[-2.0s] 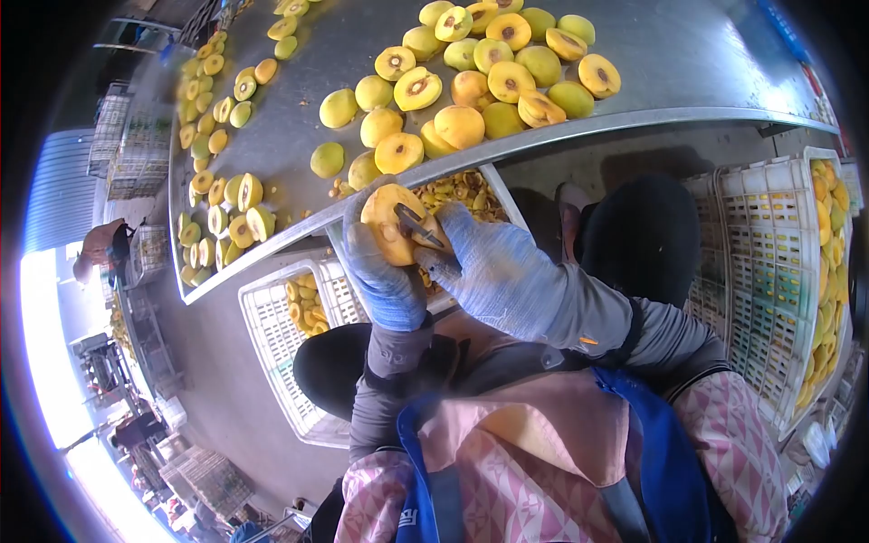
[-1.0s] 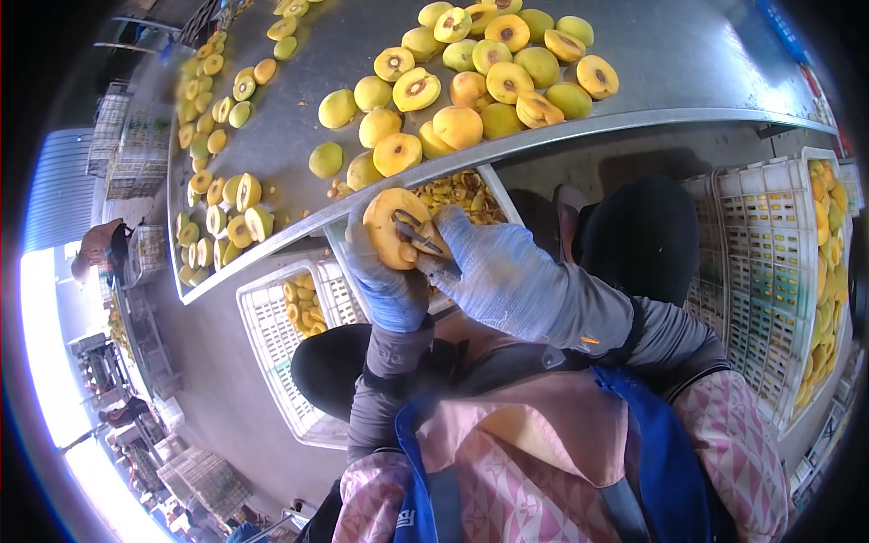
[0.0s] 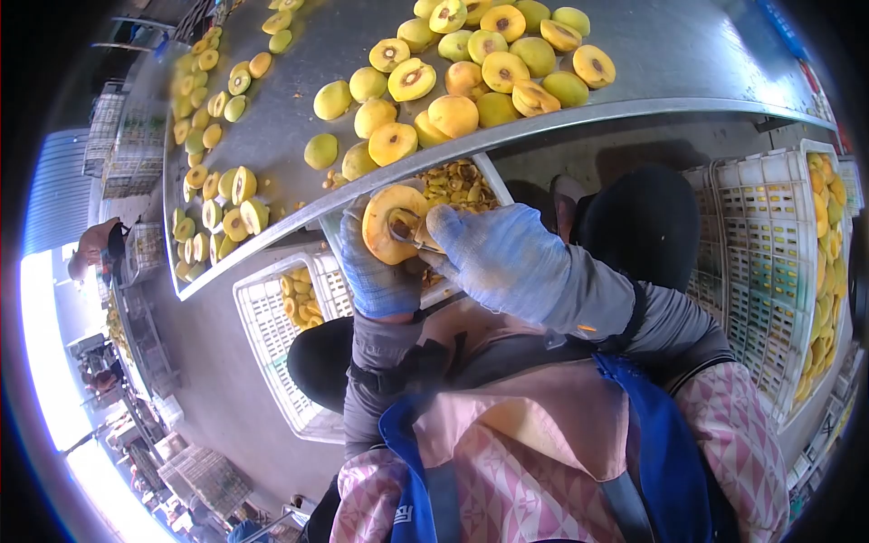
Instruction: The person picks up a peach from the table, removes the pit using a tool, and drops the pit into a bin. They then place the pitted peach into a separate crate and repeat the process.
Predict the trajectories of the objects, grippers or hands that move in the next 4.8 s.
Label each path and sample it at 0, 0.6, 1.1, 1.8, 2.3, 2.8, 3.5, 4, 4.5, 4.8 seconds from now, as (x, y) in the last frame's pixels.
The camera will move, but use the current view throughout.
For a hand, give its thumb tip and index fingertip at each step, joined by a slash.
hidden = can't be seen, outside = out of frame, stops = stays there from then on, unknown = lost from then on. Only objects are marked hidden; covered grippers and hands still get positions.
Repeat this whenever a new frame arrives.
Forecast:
yellow-orange peach half: (395, 224) (372, 217) (383, 221) (393, 226) (397, 226) (403, 222) (409, 221) (405, 219) (397, 225) (412, 219)
left hand: (391, 217)/(379, 189) (339, 209)/(362, 180) (339, 223)/(365, 182) (338, 201)/(379, 180) (353, 209)/(384, 191) (367, 205)/(385, 188) (364, 197)/(396, 185) (366, 204)/(385, 181) (382, 216)/(384, 188) (377, 200)/(399, 183)
right hand: (434, 262)/(441, 228) (407, 275)/(424, 238) (404, 262)/(426, 227) (416, 270)/(432, 230) (416, 282)/(425, 242) (417, 277)/(425, 244) (415, 277)/(424, 244) (412, 271)/(425, 245) (411, 275)/(416, 267) (422, 271)/(438, 256)

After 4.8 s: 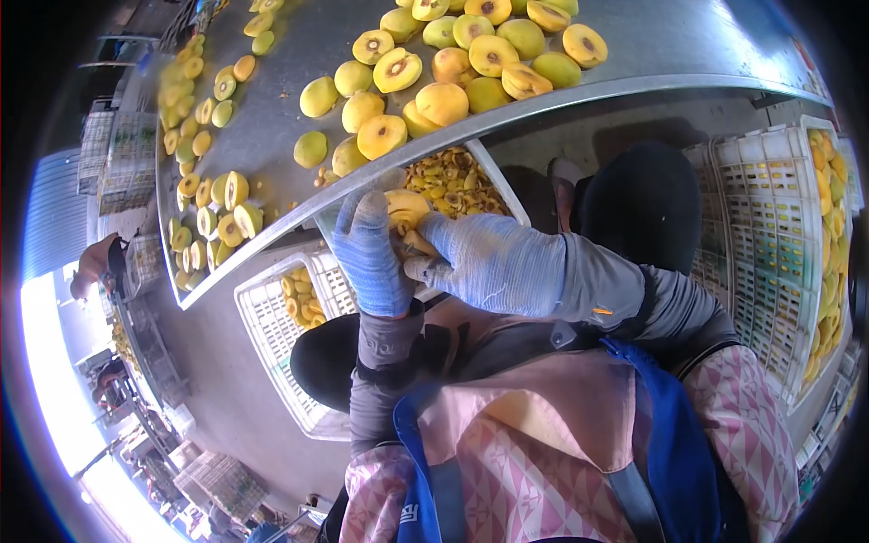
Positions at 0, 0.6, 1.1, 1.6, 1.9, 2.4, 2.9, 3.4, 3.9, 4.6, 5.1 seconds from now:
yellow-orange peach half: (403, 213) (390, 215) (393, 218) (387, 212) (385, 222) (384, 219) (383, 222) (385, 224) (363, 224) (373, 226) (377, 231)
wooden-handled pitting tool: (418, 243) (407, 242) (410, 240) (408, 237) (409, 235) (406, 229) (406, 234) (407, 241) (395, 232) (398, 240) (398, 246)
left hand: (365, 197)/(389, 177) (343, 196)/(380, 176) (352, 201)/(393, 183) (352, 193)/(368, 177) (327, 210)/(388, 180) (333, 206)/(370, 183) (331, 208)/(372, 184) (332, 205)/(365, 186) (304, 221)/(346, 187) (325, 220)/(358, 190) (321, 214)/(362, 193)
right hand: (417, 266)/(433, 249) (404, 265)/(409, 252) (410, 261)/(423, 279) (427, 268)/(422, 241) (410, 255)/(422, 271) (407, 257)/(418, 266) (406, 252)/(406, 240) (408, 256)/(416, 241) (396, 252)/(393, 243) (398, 255)/(403, 242) (395, 262)/(403, 256)

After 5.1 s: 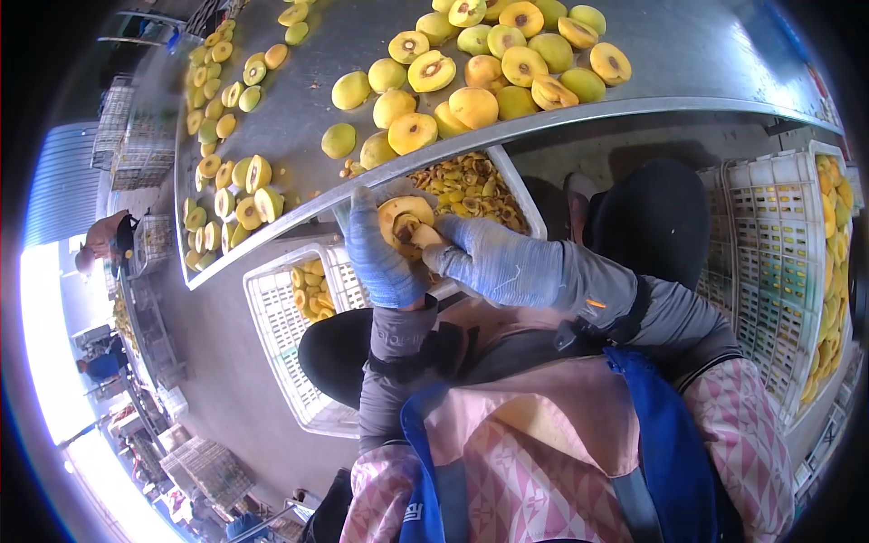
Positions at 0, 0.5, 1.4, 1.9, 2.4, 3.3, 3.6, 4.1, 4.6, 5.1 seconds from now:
yellow-orange peach half: (405, 223) (420, 208) (386, 211) (396, 220) (403, 218) (406, 213) (406, 217) (407, 217) (384, 216) (247, 356)
wooden-handled pitting tool: (425, 238) (440, 235) (422, 215) (418, 244) (420, 246) (423, 241) (426, 236) (427, 241) (436, 207) (451, 213)
peach pit with flesh: hidden hidden hidden hidden hidden hidden hidden hidden (417, 189) (433, 200)
left hand: (352, 200)/(393, 185) (378, 184)/(405, 179) (349, 213)/(365, 180) (340, 210)/(392, 183) (357, 193)/(396, 184) (360, 187)/(397, 180) (355, 190)/(394, 179) (365, 188)/(389, 180) (335, 192)/(370, 178) (220, 349)/(233, 338)
right hand: (422, 253)/(427, 249) (435, 250)/(437, 249) (421, 234)/(424, 241) (413, 249)/(419, 280) (413, 261)/(422, 275) (420, 242)/(424, 252) (425, 239)/(427, 265) (423, 256)/(424, 252) (438, 236)/(448, 207) (448, 231)/(461, 209)

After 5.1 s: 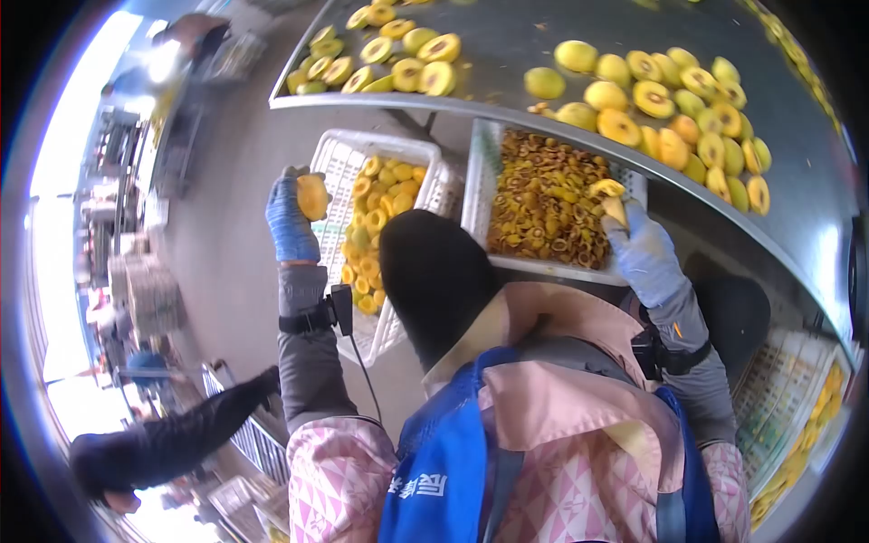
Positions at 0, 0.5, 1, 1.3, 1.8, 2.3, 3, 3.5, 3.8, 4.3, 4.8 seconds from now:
wooden-handled pitting tool: (614, 209) (605, 214) (595, 216) (591, 214) (598, 212) (589, 213) (589, 216) (586, 217) (581, 220) (579, 223) (557, 211)
peach pit with flesh: (607, 189) (597, 199) (588, 201) (584, 200) (592, 199) (583, 201) (582, 203) (578, 204) (573, 210) (572, 212) (545, 198)
left hand: (291, 171)/(309, 170) (387, 287)/(388, 293) (407, 248)/(396, 230) (360, 281)/(356, 279) (396, 219)/(387, 207) (391, 225)/(385, 220) (376, 327)/(378, 326) (369, 294)/(357, 286) (380, 252)/(375, 235) (363, 248)/(348, 235) (329, 220)/(331, 211)
right hand: (605, 221)/(620, 212) (596, 226)/(606, 216) (586, 224)/(598, 219) (585, 221)/(596, 213) (588, 225)/(602, 211) (580, 223)/(593, 210) (581, 227)/(594, 210) (577, 227)/(591, 213) (574, 233)/(587, 217) (574, 231)/(585, 215) (552, 224)/(568, 214)

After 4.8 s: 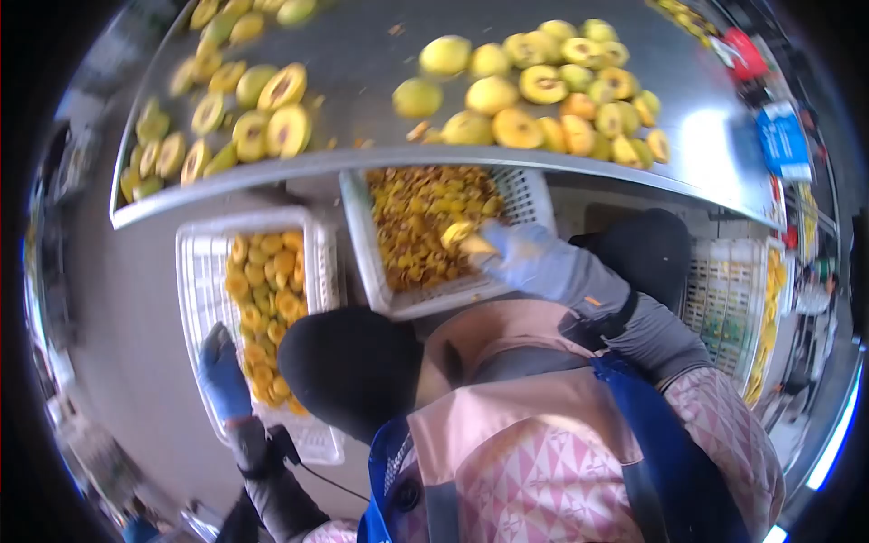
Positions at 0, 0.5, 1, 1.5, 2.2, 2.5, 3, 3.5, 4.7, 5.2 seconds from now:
wooden-handled pitting tool: (474, 244) (514, 253) (559, 247) (599, 223) (610, 220) (589, 215) (590, 223) (578, 235) (585, 240) (598, 254)
green-skinned peach half: (417, 98) (417, 98) (417, 98) (417, 98) (558, 180) (580, 194) (567, 199) (562, 209) (562, 213) (586, 221)
peach pit with flesh: (456, 235) (499, 245) hidden hidden hidden hidden hidden hidden hidden hidden
left hand: (223, 342)/(221, 330) (516, 256)/(491, 227) (535, 232)/(537, 219) (416, 105)/(408, 80) (544, 132)/(562, 138) (564, 160)/(569, 151) (561, 165)/(555, 159) (555, 160)/(552, 169) (561, 169)/(547, 178) (589, 178)/(583, 195)
right hand: (476, 262)/(486, 242) (526, 275)/(528, 249) (566, 274)/(570, 251) (603, 245)/(604, 230) (621, 241)/(599, 227) (591, 241)/(582, 223) (595, 247)/(589, 235) (582, 263)/(578, 243) (594, 247)/(578, 239) (609, 244)/(590, 284)

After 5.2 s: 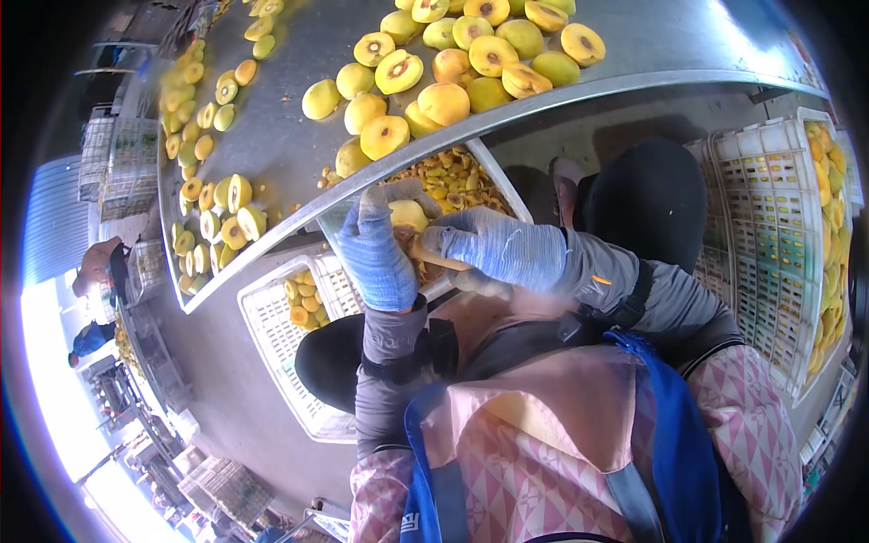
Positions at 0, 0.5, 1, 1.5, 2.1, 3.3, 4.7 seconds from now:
wooden-handled pitting tool: (425, 251) (428, 270) (431, 260) (438, 253) (428, 221) (417, 223) (424, 237)
green-skinned peach half: (406, 221) (402, 243) (327, 282) hidden hidden hidden hidden
yellow peach half: (353, 159) (353, 159) (353, 159) (353, 159) (309, 158) (387, 208) (391, 215)
left hand: (367, 191)/(410, 189) (366, 214)/(409, 213) (272, 267)/(319, 246) (283, 234)/(273, 216) (287, 151)/(304, 131) (330, 197)/(373, 166) (359, 197)/(404, 177)
right hand: (424, 240)/(440, 280) (434, 249)/(438, 297) (424, 286)/(420, 260) (441, 270)/(449, 243) (436, 249)/(447, 219) (410, 255)/(424, 228) (419, 228)/(416, 242)

